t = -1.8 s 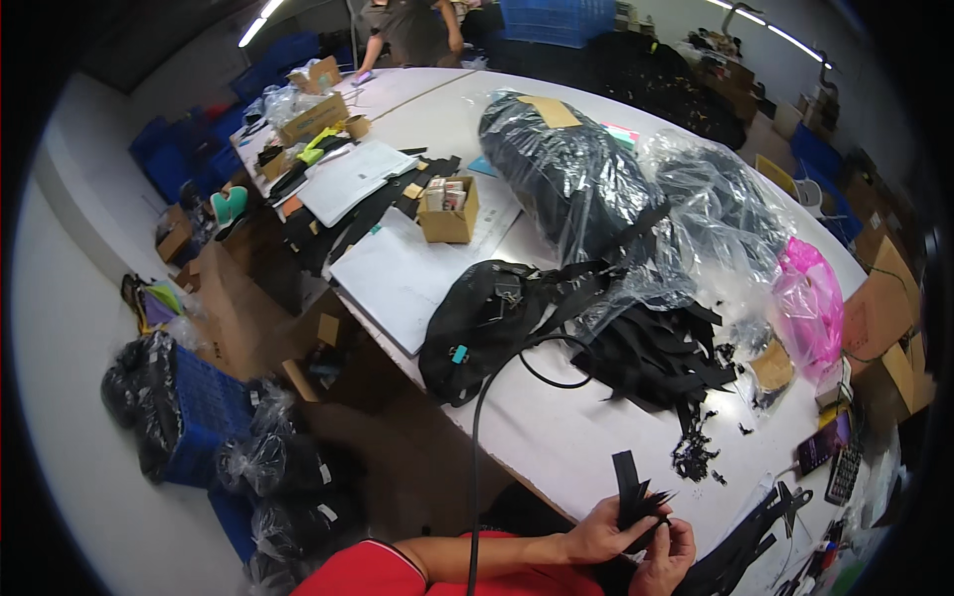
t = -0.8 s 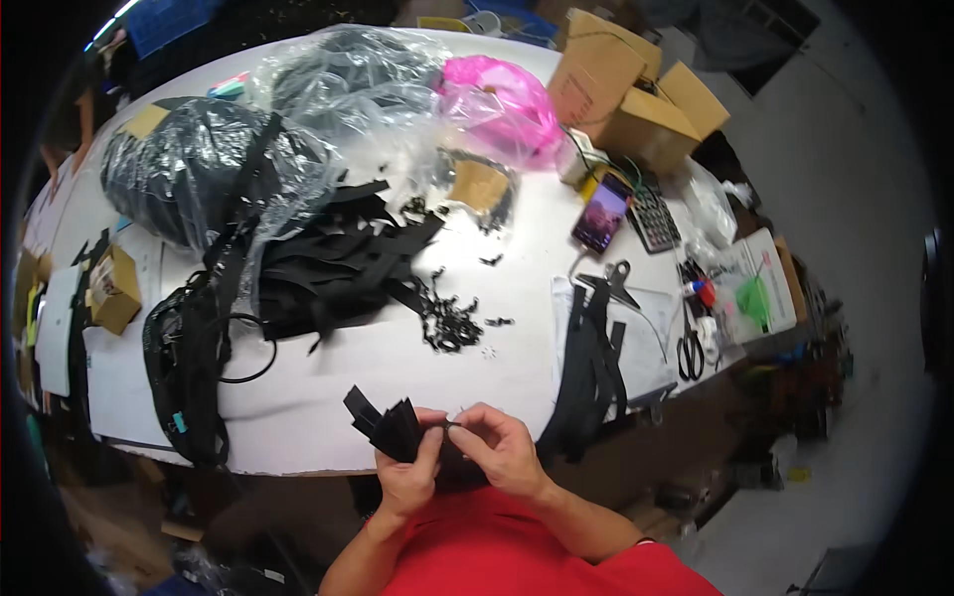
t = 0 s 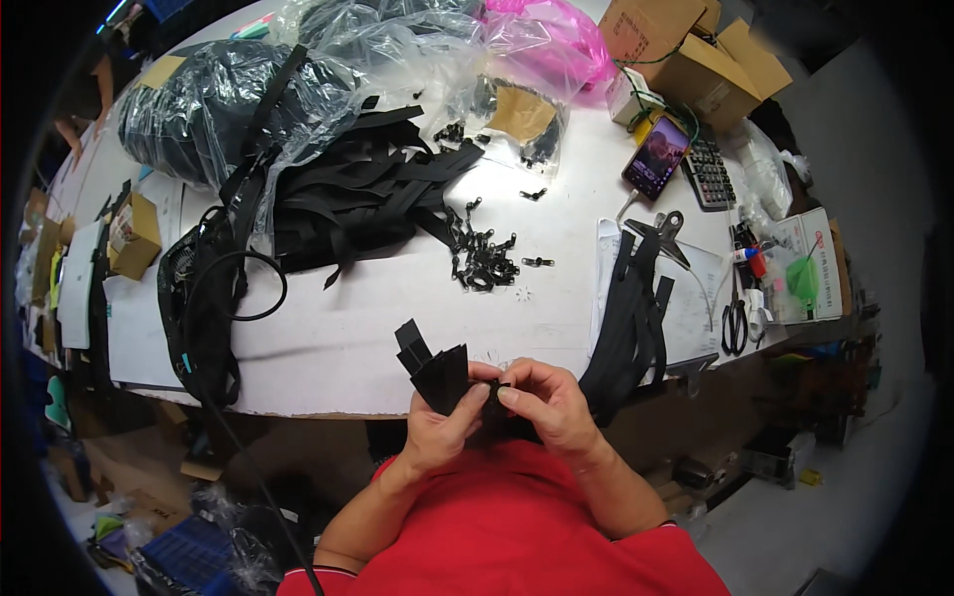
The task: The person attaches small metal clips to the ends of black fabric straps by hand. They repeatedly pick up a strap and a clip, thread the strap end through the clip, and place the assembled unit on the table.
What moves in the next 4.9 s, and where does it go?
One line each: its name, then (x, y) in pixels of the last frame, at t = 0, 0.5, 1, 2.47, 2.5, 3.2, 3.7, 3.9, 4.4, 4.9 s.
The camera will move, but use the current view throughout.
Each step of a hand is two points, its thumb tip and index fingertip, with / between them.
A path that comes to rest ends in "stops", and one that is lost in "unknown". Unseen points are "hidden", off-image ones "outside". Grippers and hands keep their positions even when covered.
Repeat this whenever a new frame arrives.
bundle of black straps: (438, 374) (433, 388) (421, 400) (408, 364) (415, 365) (455, 385) (432, 382) (436, 384) (441, 398) (457, 408)
black fabric strap: (493, 410) (484, 412) (483, 420) (501, 398) (498, 401) (481, 400) (477, 422) (479, 426) (500, 428) (506, 429)
small black metal clip: (538, 262) (538, 262) (538, 262) (538, 262) (538, 262) (538, 262) (523, 311) (527, 346) (511, 398) (511, 401)
left hand: (482, 387)/(490, 377) (478, 391)/(483, 376) (470, 397)/(470, 392) (462, 370)/(477, 361) (461, 369)/(476, 360) (490, 383)/(484, 380) (480, 389)/(479, 381) (485, 391)/(484, 383) (494, 404)/(492, 391) (502, 408)/(497, 399)
right hand: (504, 394)/(500, 390) (491, 400)/(495, 395) (488, 399)/(497, 390) (524, 359)/(522, 339) (523, 362)/(521, 344) (514, 353)/(510, 338) (526, 318)/(524, 307) (531, 353)/(532, 339) (515, 405)/(519, 386) (519, 407)/(525, 395)

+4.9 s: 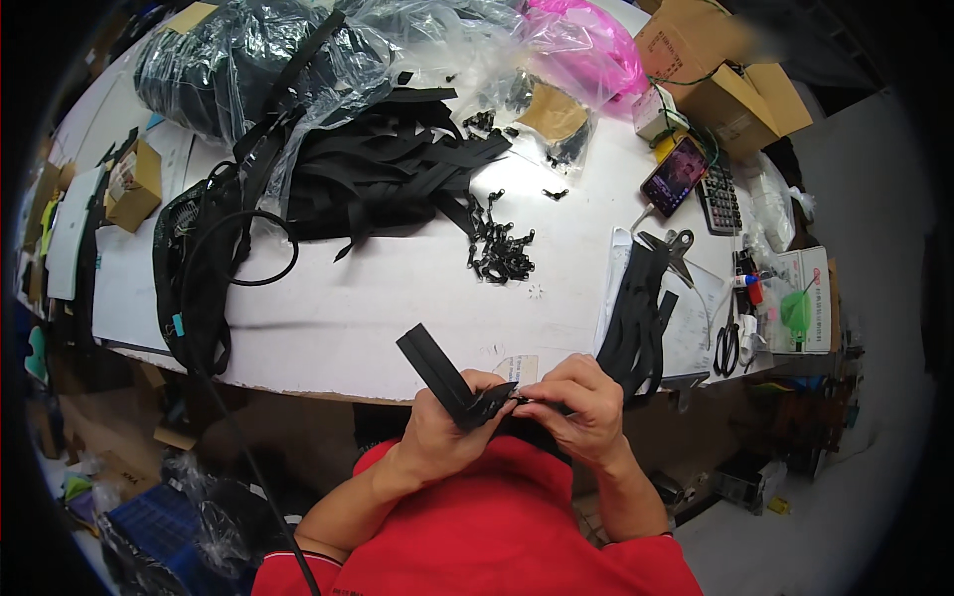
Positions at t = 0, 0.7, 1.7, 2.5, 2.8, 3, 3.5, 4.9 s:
bundle of black straps: (462, 399) (451, 382) (440, 394) (437, 401) (442, 391) (442, 395) (440, 395) (464, 365)
black fabric strap: (510, 425) (502, 427) (497, 426) (493, 434) (492, 418) (491, 420) (499, 415) (515, 383)
small black metal clip: (519, 396) (515, 392) (493, 396) hidden hidden hidden hidden hidden
left hand: (508, 403)/(504, 393) (502, 391)/(513, 379) (489, 395)/(501, 379) (481, 394)/(493, 383) (480, 389)/(488, 376) (466, 384)/(483, 378) (473, 378)/(480, 374) (501, 385)/(498, 376)
right hand: (524, 404)/(533, 392) (519, 401)/(518, 397) (501, 398)/(507, 398) (499, 398)/(508, 397) (497, 388)/(500, 390) (492, 387)/(496, 384) (497, 379)/(498, 374) (512, 406)/(519, 387)

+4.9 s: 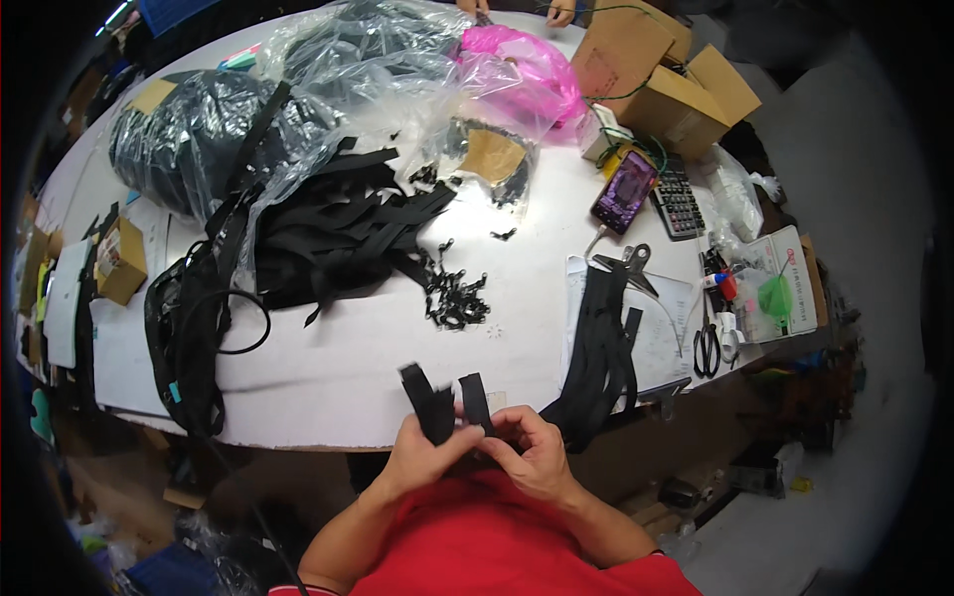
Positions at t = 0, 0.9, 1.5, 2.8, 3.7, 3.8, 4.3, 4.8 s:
bundle of black straps: (432, 410) (418, 430) (416, 423) (417, 423) (434, 409) (443, 415) (410, 412) (417, 423)
black fabric strap: (480, 420) (466, 447) (466, 441) (467, 442) (579, 355) (580, 344) hidden hidden
right hand: (482, 442)/(488, 423) (474, 432)/(471, 419) (470, 421)/(469, 415) (469, 422)/(470, 415) (574, 340)/(595, 310) (508, 396)/(513, 373) (487, 412)/(479, 394) (486, 417)/(482, 394)

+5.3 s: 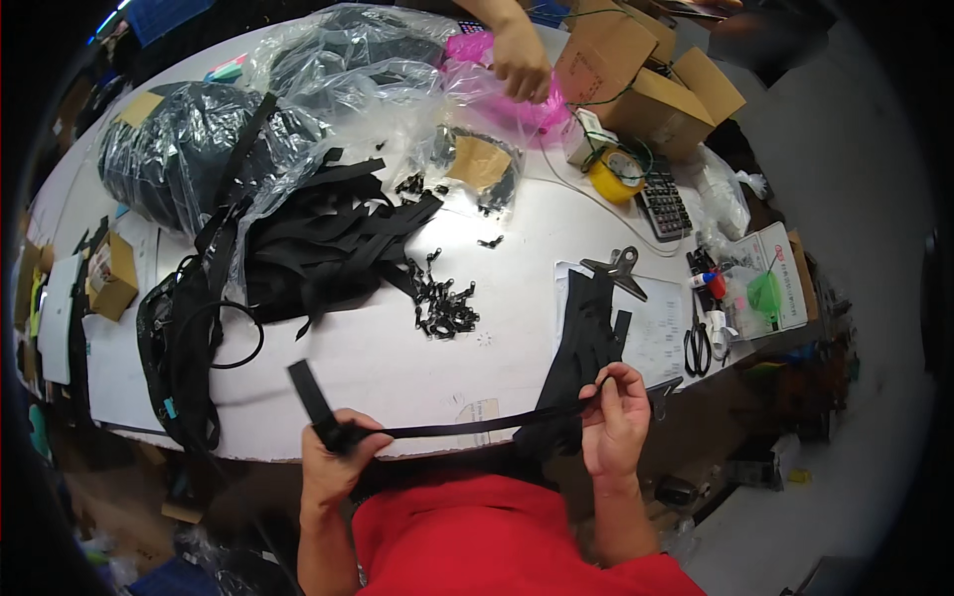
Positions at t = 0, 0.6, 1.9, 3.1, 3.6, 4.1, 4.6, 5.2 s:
bundle of black straps: (331, 429) (414, 469) (380, 444) (425, 437) (418, 432) (421, 432) (424, 436) (419, 440)
black fabric strap: (480, 426) (453, 489) (426, 450) (482, 452) (473, 448) (474, 449) (476, 454) (468, 444)
small black metal clip: hidden hidden (477, 317) (500, 425) (517, 385) (526, 383) (492, 425) (498, 425)
left hand: (384, 439)/(376, 432) (456, 470)/(447, 437) (426, 435)/(424, 426) (474, 439)/(464, 422) (468, 438)/(456, 416) (470, 437)/(458, 415) (475, 438)/(462, 416) (459, 434)/(467, 419)
right hand: (610, 380)/(614, 366) (470, 454)/(460, 453) (486, 323)/(487, 309) (498, 435)/(499, 418) (528, 391)/(518, 378) (513, 409)/(513, 378) (490, 438)/(498, 398) (495, 443)/(496, 421)

